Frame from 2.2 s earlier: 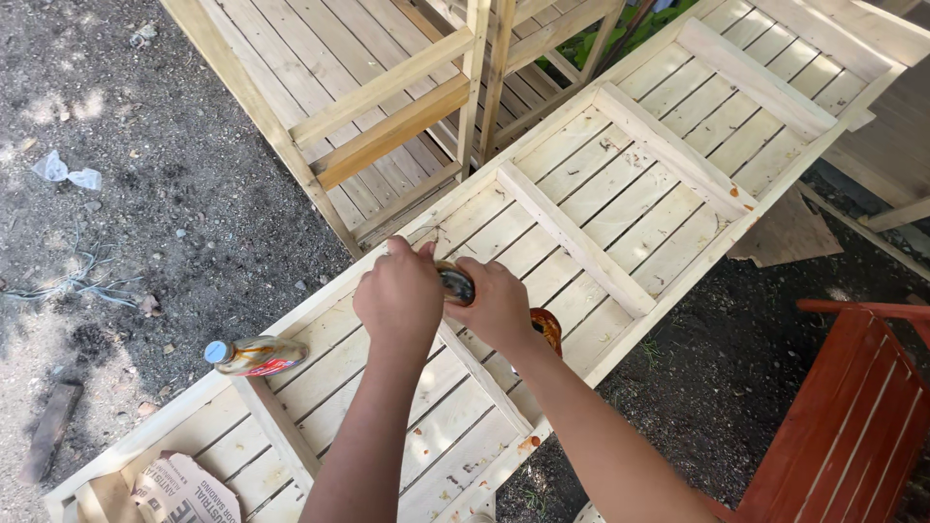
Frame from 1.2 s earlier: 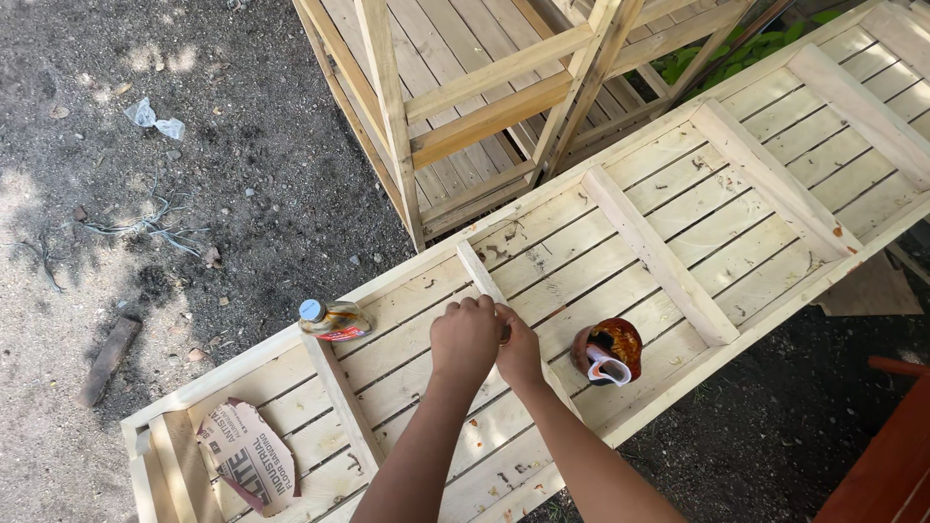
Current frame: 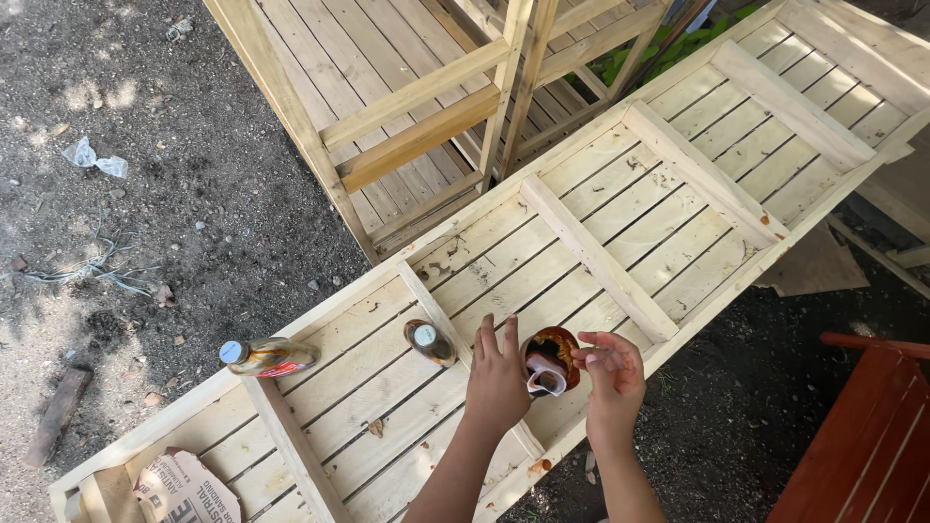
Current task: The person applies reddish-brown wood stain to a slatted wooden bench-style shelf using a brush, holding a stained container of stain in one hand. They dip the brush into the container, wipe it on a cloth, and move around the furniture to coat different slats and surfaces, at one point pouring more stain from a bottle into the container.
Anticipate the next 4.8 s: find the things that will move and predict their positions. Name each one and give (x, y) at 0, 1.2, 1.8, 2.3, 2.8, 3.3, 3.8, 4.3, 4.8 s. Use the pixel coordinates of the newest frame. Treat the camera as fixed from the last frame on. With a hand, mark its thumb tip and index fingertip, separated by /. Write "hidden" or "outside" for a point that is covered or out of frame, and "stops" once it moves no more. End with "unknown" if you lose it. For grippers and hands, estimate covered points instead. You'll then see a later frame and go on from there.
cut plastic stain container: (551, 359) (625, 377) outside outside outside outside outside outside outside
cloth-wrapped paintbrush: (543, 375) (625, 380) outside outside outside outside outside outside outside
left hand: (521, 366)/(510, 312) (618, 395)/(627, 361) outside outside outside outside outside outside outside
right hand: (590, 358)/(597, 340) (598, 418)/(636, 345) outside outside outside outside outside outside outside

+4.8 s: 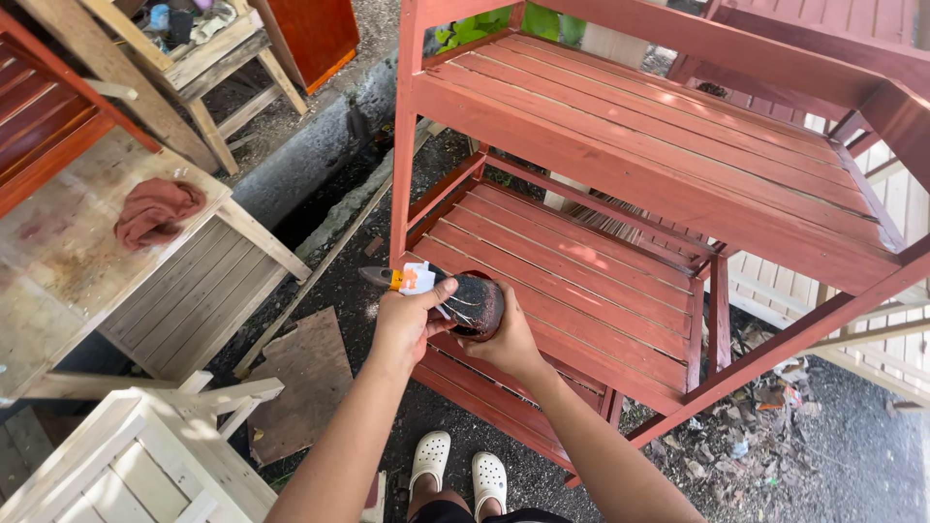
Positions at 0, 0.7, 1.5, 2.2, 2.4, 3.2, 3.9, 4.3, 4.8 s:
cut plastic stain container: (477, 307) (480, 291) (452, 228) (486, 259) (480, 259) (476, 258) (488, 266) (498, 272) (525, 295)
cloth-wrapped paintbrush: (433, 289) (463, 301) (362, 203) (355, 202) (403, 200) (392, 203) (399, 190) (402, 160) (405, 220)
left hand: (449, 284)/(444, 279) (458, 307)/(465, 298) (378, 207)/(361, 194) (363, 213)/(360, 196) (403, 213)/(409, 202) (394, 215)/(401, 205) (408, 209)/(405, 203) (415, 179)/(411, 172) (418, 235)/(415, 231)
right hand: (460, 342)/(488, 282) (469, 338)/(483, 269) (432, 257)/(466, 204) (460, 278)/(510, 247) (454, 282)/(505, 248) (451, 283)/(500, 247) (459, 286)/(506, 256) (471, 294)/(520, 268) (496, 316)/(542, 292)

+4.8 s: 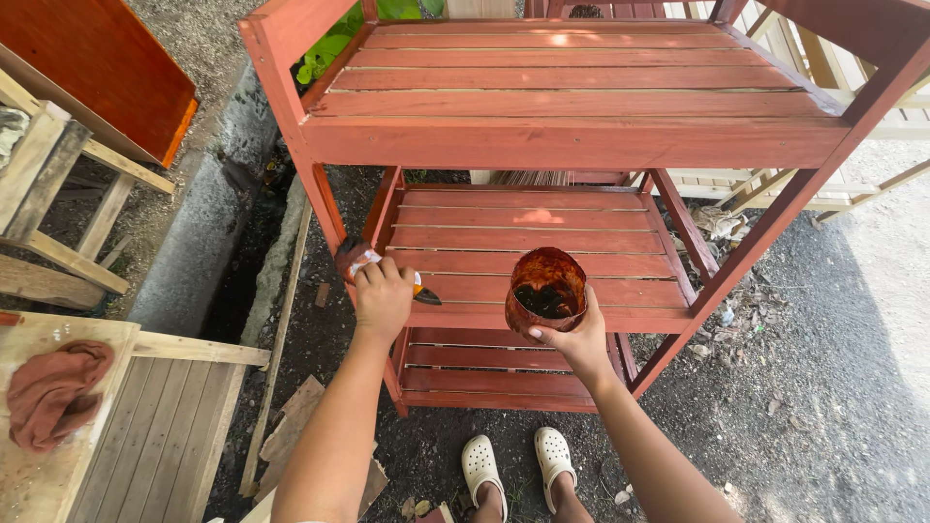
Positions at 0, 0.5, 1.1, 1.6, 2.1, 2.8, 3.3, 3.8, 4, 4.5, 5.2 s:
cut plastic stain container: (546, 293) (564, 301) (576, 301) (574, 301) (610, 295) (626, 338) (572, 303) (500, 269) (495, 258) (495, 222) (514, 215)
cloth-wrapped paintbrush: (378, 270) (392, 290) (415, 300) (425, 298) (405, 293) (420, 294) (387, 296) (392, 281) (396, 264) (406, 205) (411, 186)
left hand: (398, 278)/(394, 276) (408, 294)/(405, 291) (412, 306)/(407, 291) (433, 313)/(422, 293) (417, 293)/(404, 290) (422, 307)/(424, 291) (401, 314)/(398, 311) (406, 294)/(404, 293) (411, 276)/(407, 274) (418, 217)/(414, 211) (425, 199)/(419, 190)
right hand: (530, 328)/(558, 281) (549, 338)/(573, 289) (566, 335)/(587, 289) (568, 333)/(583, 286) (604, 327)/(616, 282) (612, 367)/(632, 336) (566, 336)/(585, 289) (498, 298)/(502, 248) (496, 284)/(500, 240) (495, 247)/(497, 207) (511, 238)/(516, 201)

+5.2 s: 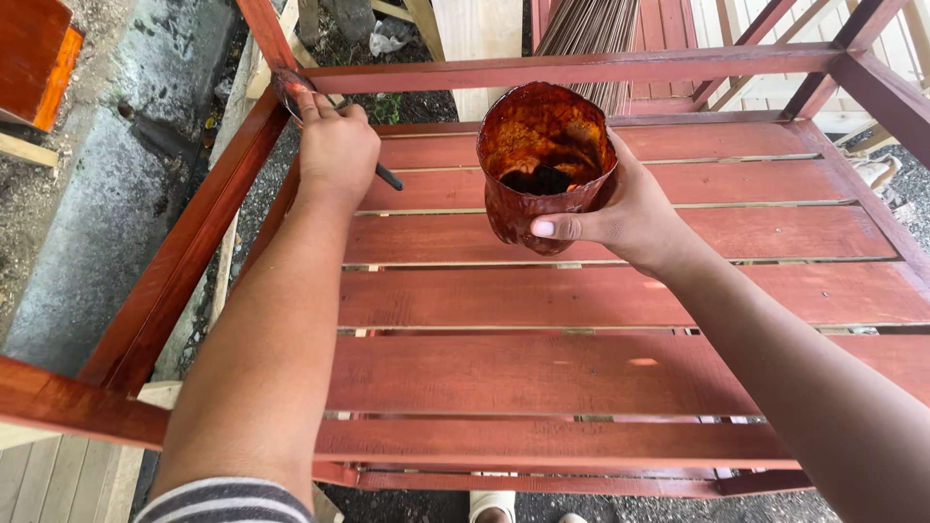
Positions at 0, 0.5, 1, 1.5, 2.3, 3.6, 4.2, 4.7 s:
cut plastic stain container: (545, 166) (597, 261) (722, 270) (734, 218) (677, 196) outside outside (832, 276)
cloth-wrapped paintbrush: (323, 116) (254, 285) (410, 404) (442, 159) (317, 121) (764, 103) (725, 100) (460, 114)
left hand: (354, 143)/(341, 124) (304, 311)/(287, 291) (405, 455)/(423, 407) (473, 185)/(445, 146) (334, 159)/(329, 154) (751, 147)/(747, 144) (712, 126)/(696, 128) (456, 144)/(443, 144)
right hand: (540, 230)/(548, 126) (599, 342)/(596, 202) (711, 359)/(715, 219) (715, 276)/(719, 187) (650, 251)/(675, 176) (913, 370)/outside (880, 366)/outside (782, 354)/(849, 241)

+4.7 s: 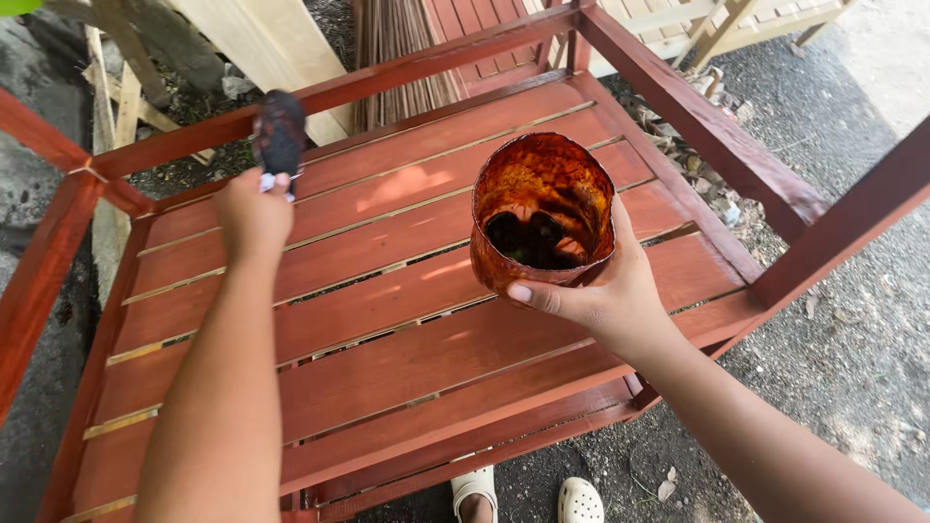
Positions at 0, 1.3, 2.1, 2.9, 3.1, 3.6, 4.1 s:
cut plastic stain container: (542, 215) (691, 287) (720, 302) (911, 414) outside outside outside
cloth-wrapped paintbrush: (278, 148) (542, 57) (599, 123) (718, 278) (732, 292) (648, 291) (680, 328)
left hand: (284, 177)/(273, 180) (534, 90)/(523, 89) (584, 160)/(574, 155) (681, 322)/(673, 294) (702, 344)/(687, 313) (625, 338)/(606, 306) (648, 336)/(627, 327)
right hand: (515, 290)/(557, 180) (648, 360)/(729, 239) (676, 383)/(745, 275) (843, 482)/(929, 388) (870, 482)/outside outside outside

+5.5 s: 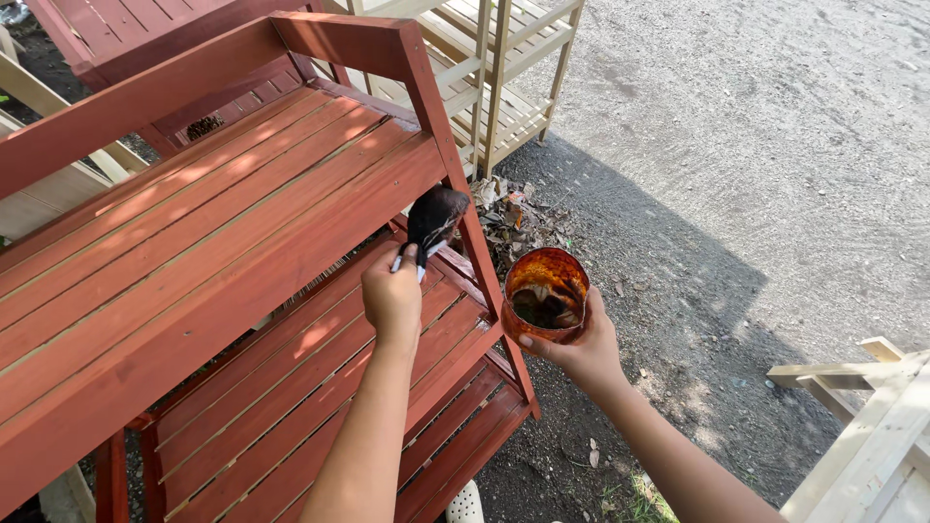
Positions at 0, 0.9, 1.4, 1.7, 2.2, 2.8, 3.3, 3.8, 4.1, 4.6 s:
cut plastic stain container: (545, 298) (574, 312) (607, 322) (602, 334) (592, 364) (591, 421) (590, 418) (577, 396) (572, 397) (586, 402)
cloth-wrapped paintbrush: (429, 230) (458, 279) (473, 347) (484, 367) (500, 436) (521, 424) (518, 414) (502, 380) (501, 375) (504, 391)
left hand: (412, 247)/(418, 261) (445, 297)/(456, 306) (461, 363)/(457, 368) (470, 390)/(473, 393) (499, 447)/(490, 452) (520, 430)/(511, 437) (514, 419)/(507, 426) (498, 391)/(495, 399) (496, 389)/(502, 392) (501, 409)/(498, 412)
right hand: (523, 340)/(559, 288) (549, 349)/(587, 302) (585, 359)/(619, 309) (581, 367)/(616, 326) (578, 391)/(599, 353) (577, 446)/(598, 413) (577, 442)/(597, 408) (565, 424)/(584, 384) (560, 426)/(578, 385) (580, 433)/(594, 394)

